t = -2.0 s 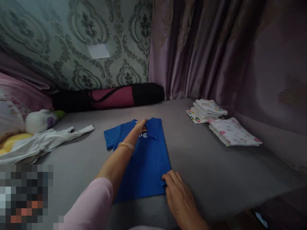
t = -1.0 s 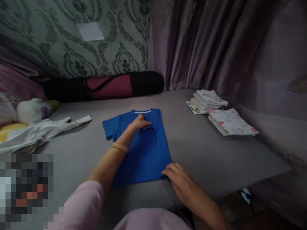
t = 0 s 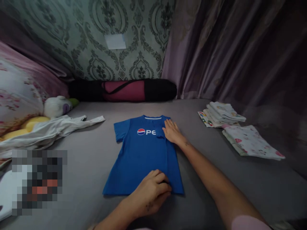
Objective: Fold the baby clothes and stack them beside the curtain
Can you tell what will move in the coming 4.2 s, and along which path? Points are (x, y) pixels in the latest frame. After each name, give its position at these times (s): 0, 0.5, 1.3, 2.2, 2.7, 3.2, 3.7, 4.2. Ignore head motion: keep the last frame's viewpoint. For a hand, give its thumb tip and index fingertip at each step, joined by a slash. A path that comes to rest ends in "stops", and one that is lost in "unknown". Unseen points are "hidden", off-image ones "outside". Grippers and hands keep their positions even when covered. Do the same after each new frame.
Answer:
left hand: (170, 193)/(174, 194) (169, 195)/(175, 196) (167, 201)/(171, 202) (155, 184)/(161, 184) (114, 165)/(113, 161) (114, 167)/(114, 166) (113, 167)/(111, 174) (111, 167)/(110, 176)
right hand: (163, 128)/(165, 122) (161, 120)/(165, 116) (152, 125)/(153, 119) (159, 170)/(158, 154) (155, 156)/(149, 148) (160, 123)/(163, 118) (151, 126)/(155, 119) (125, 124)/(127, 124)

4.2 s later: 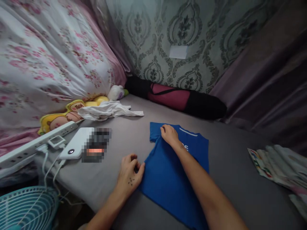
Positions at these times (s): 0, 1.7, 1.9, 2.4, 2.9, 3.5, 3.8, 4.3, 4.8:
blue baby T-shirt: (175, 169) (187, 175) (186, 173) (186, 172) (186, 173) (184, 173) (184, 173) (186, 172) (186, 172)
left hand: (143, 163)/(140, 171) (166, 195)/(176, 188) (164, 198)/(173, 190) (161, 194)/(170, 192) (159, 196)/(170, 194) (155, 197)/(166, 199) (157, 198)/(167, 203) (166, 208)/(170, 208) (156, 191)/(159, 191)

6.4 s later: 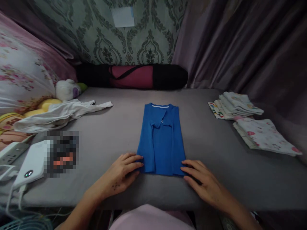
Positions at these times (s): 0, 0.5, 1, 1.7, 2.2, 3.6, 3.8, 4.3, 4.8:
blue baby T-shirt: (162, 137) (162, 137) (161, 138) (162, 130) (162, 123) stops
left hand: (136, 170)/(145, 165) (135, 162)/(144, 156) (135, 160)/(146, 155) (141, 139)/(145, 144) unknown
right hand: (188, 175)/(181, 168) (185, 162)/(184, 160) (191, 168)/(180, 159) (185, 149)/(175, 147) (178, 123)/(176, 128) (165, 129)/(166, 119) (158, 133)/(155, 122) (141, 128)/(142, 119) (151, 126)/(151, 117)

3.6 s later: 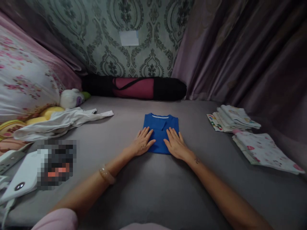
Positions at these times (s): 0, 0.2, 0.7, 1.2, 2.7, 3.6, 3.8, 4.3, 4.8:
blue baby T-shirt: (161, 134) (161, 133) (160, 135) (160, 133) (161, 134) (161, 135) (161, 146) (162, 135) (162, 133)
left hand: (155, 141)/(152, 130) (145, 136)/(144, 128) (136, 131)/(138, 127) (142, 133)/(142, 127) (146, 150)/(148, 149) (137, 149)/(148, 144) (137, 159)/(146, 154) (143, 131)/(146, 128) (147, 125)/(146, 127)
right hand: (164, 140)/(165, 130) (157, 144)/(154, 132) (140, 139)/(141, 129) (150, 138)/(151, 127) (176, 154)/(171, 150) (185, 154)/(175, 146) (187, 163)/(178, 157) (181, 133)/(179, 132) (176, 127)/(177, 129)

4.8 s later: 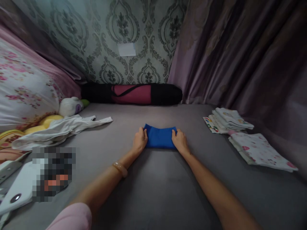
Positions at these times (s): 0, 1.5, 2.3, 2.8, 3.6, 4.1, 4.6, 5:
blue baby T-shirt: (160, 137) (159, 137) (158, 139) (158, 139) (161, 138) (160, 139) (160, 137) (160, 124)
left hand: (146, 130)/(145, 131) (141, 135)/(142, 132) (137, 136)/(139, 133) (133, 133)/(135, 131) (147, 131)/(145, 134) (144, 132)/(143, 132) (145, 128)/(143, 128) (142, 120)/(144, 124)
right hand: (174, 130)/(175, 132) (156, 134)/(159, 128) (144, 137)/(146, 129) (136, 138)/(138, 130) (168, 134)/(171, 128) (174, 133)/(175, 132) unknown

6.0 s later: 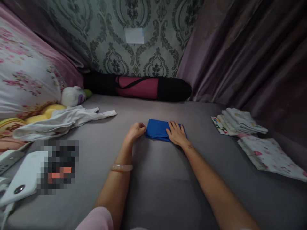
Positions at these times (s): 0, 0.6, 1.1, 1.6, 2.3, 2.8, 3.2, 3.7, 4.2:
blue baby T-shirt: (165, 130) (167, 132) (167, 132) (165, 131) (166, 132) (166, 132) (185, 133) (266, 147) (267, 154)
left hand: (144, 129)/(146, 130) (142, 127)/(143, 130) (139, 127)/(141, 129) (146, 128)/(146, 129) (151, 130)/(148, 131) (154, 128)/(152, 129) (172, 128)/(171, 116) (240, 147)/(245, 135) (259, 160)/(252, 144)
right hand: (166, 130)/(168, 123) (156, 128)/(158, 121) (144, 129)/(147, 121) (154, 138)/(150, 132) (186, 132)/(185, 134) (179, 134)/(179, 136) (203, 136)/(201, 136) (306, 151)/(305, 148) outside/(306, 158)

